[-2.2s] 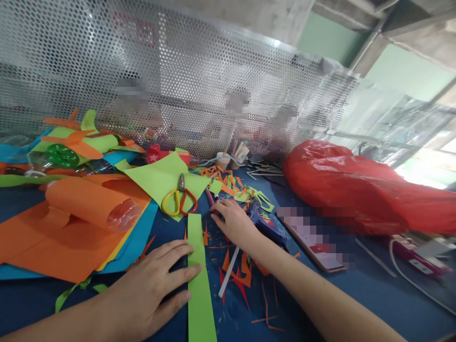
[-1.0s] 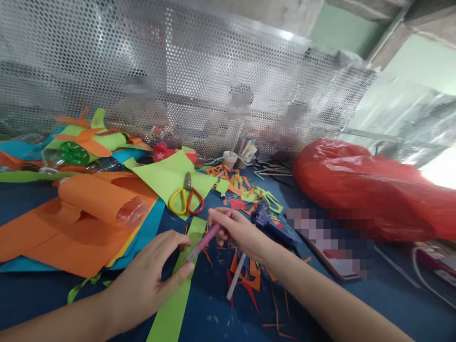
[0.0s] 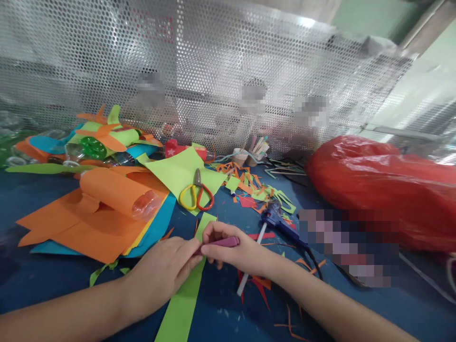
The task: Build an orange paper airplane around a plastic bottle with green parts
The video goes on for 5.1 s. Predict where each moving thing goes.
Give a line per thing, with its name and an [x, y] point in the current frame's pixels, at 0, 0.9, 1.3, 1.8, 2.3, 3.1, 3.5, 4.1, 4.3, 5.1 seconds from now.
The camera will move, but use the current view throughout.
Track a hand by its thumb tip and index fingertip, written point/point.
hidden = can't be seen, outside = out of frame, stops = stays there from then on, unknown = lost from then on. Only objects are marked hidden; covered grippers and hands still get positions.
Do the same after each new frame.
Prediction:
long green paper strip: [190, 281] [190, 281] [192, 274] [189, 268] [195, 254] [199, 244] stops
purple pen: [217, 244] [232, 212] [226, 221] [234, 215] [243, 207] stops
left hand: [200, 255]/[196, 262] [193, 241]/[194, 236] [193, 258]/[205, 261] [194, 249]/[202, 244] [194, 238]/[199, 224] [193, 236]/[199, 237] [192, 235]/[194, 222] [192, 232]/[194, 224] [199, 235]/[197, 224] [197, 237]/[198, 228]
right hand: [200, 250]/[205, 246] [235, 200]/[229, 207] [217, 225]/[216, 216] [222, 215]/[224, 212] [230, 204]/[234, 201] [228, 206]/[235, 201] [230, 206]/[236, 200] [231, 203]/[238, 200] stops

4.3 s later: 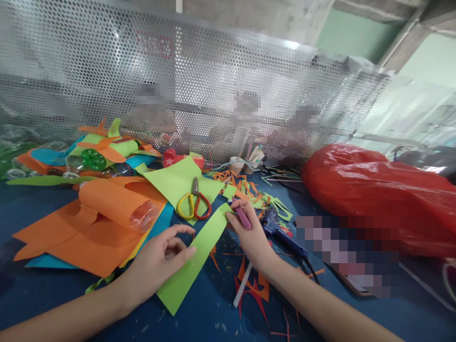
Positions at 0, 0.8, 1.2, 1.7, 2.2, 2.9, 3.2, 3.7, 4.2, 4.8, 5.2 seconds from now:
long green paper strip: [196, 254] [193, 252] [194, 248] [193, 246] [195, 247] [197, 270] [197, 273] [202, 280] [198, 286] [196, 285] [194, 282]
purple pen: [241, 215] [242, 215] [244, 212] [225, 232] [226, 233] [220, 241] [218, 246] [222, 224] [228, 226] [226, 228] [227, 230]
left hand: [195, 245]/[194, 234] [194, 247]/[195, 238] [190, 242]/[193, 235] [191, 240]/[189, 232] [193, 245]/[191, 236] [181, 259]/[199, 255] [178, 269]/[198, 264] [193, 284]/[202, 280] [194, 288]/[206, 272] [193, 282]/[201, 271] [198, 298]/[202, 272]
right hand: [227, 211]/[234, 209] [228, 210]/[235, 207] [231, 205]/[237, 205] [205, 238]/[212, 231] [207, 237]/[213, 232] [208, 263]/[208, 246] [209, 277]/[209, 255] [227, 214]/[215, 225] [220, 213]/[223, 220] [217, 215]/[223, 223] [213, 220]/[219, 227]

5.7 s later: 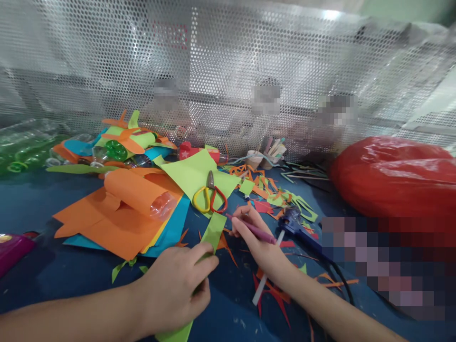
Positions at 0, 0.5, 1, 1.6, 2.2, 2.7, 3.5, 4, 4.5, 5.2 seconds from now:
long green paper strip: [199, 269] [196, 268] [193, 267] [211, 275] [225, 278] stops
purple pen: [251, 229] [254, 232] [250, 233] [250, 232] [240, 234] [239, 231] [241, 228] [247, 222] [245, 225] [241, 230]
left hand: [202, 276]/[218, 266] [201, 269]/[219, 266] [206, 263]/[214, 259] [216, 278]/[217, 264] [218, 285]/[222, 260] [214, 285]/[222, 260] [213, 285]/[221, 260] [214, 284]/[222, 256] [214, 284]/[220, 258] [217, 291]/[221, 262]
right hand: [233, 217]/[236, 219] [235, 217]/[239, 226] [229, 221]/[238, 230] [232, 218]/[237, 226] [228, 221]/[239, 231] [227, 223]/[233, 227] [229, 220]/[231, 225] [241, 207]/[239, 219] [233, 213]/[235, 218] [230, 219]/[237, 226]

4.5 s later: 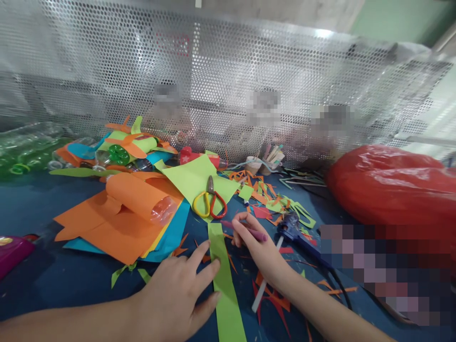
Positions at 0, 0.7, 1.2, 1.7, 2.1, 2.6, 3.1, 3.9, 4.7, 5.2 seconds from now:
purple pen: [244, 230] [241, 236] [241, 237] [240, 239] [240, 238] [238, 241] [238, 239] [245, 241] stops
right hand: [233, 218]/[235, 223] [230, 224]/[236, 231] [232, 225]/[242, 236] [231, 227]/[240, 236] [231, 226]/[240, 236] [227, 229]/[237, 239] [227, 228]/[239, 237] [239, 232]/[248, 238] stops

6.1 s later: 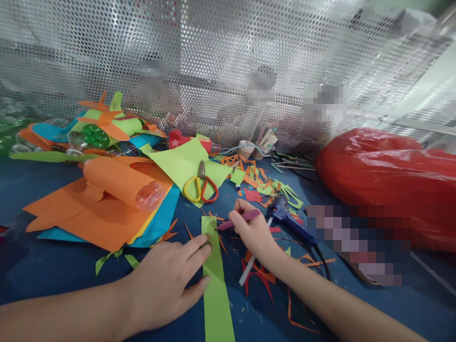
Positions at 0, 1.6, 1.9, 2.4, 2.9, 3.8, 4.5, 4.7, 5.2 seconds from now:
long green paper strip: [214, 274] [209, 208] [216, 225] [205, 249] [203, 235] [201, 238] stops
purple pen: [237, 220] [252, 212] [259, 201] [231, 220] [232, 221] [225, 226] [221, 231] stops
left hand: [205, 274]/[211, 250] [194, 214]/[187, 210] [204, 238]/[197, 240] [208, 251]/[196, 270] [203, 233]/[190, 256] [214, 304]/[207, 258] [215, 298]/[205, 254] [212, 301]/[204, 257] [211, 298]/[206, 255]
right hand: [232, 213]/[242, 219] [228, 206]/[234, 202] [240, 193]/[247, 190] [212, 231]/[217, 217] [213, 230]/[215, 220] [212, 216]/[218, 223] [208, 222]/[218, 228] [207, 223]/[218, 228] [206, 225]/[215, 230]

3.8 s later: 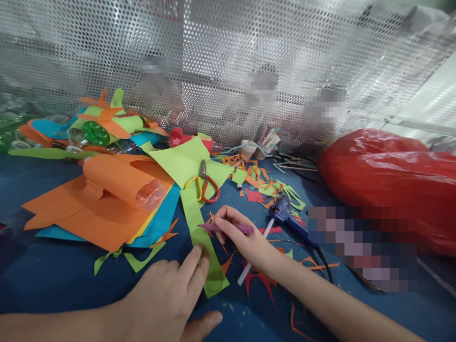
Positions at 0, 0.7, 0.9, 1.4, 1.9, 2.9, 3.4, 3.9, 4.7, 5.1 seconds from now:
long green paper strip: [202, 239] [201, 242] [201, 242] [201, 242] [201, 242] [191, 239] stops
purple pen: [227, 228] [222, 232] [222, 233] [221, 233] [225, 231] [243, 210] [236, 209] [225, 244] [210, 251] [206, 262]
left hand: [215, 307]/[208, 259] [215, 302]/[205, 256] [213, 304]/[204, 258] [211, 301]/[206, 256] [211, 300]/[207, 255] [194, 242]/[204, 222] [166, 204]/[181, 203] [177, 204]/[191, 212] [177, 220]/[195, 222] unknown
right hand: [213, 217]/[219, 224] [209, 223]/[220, 229] [208, 224]/[220, 230] [207, 226]/[217, 231] [212, 223]/[223, 229] [238, 198]/[250, 215] [239, 198]/[241, 209] [221, 229]/[234, 236] [205, 234]/[217, 245] [199, 247]/[210, 259]

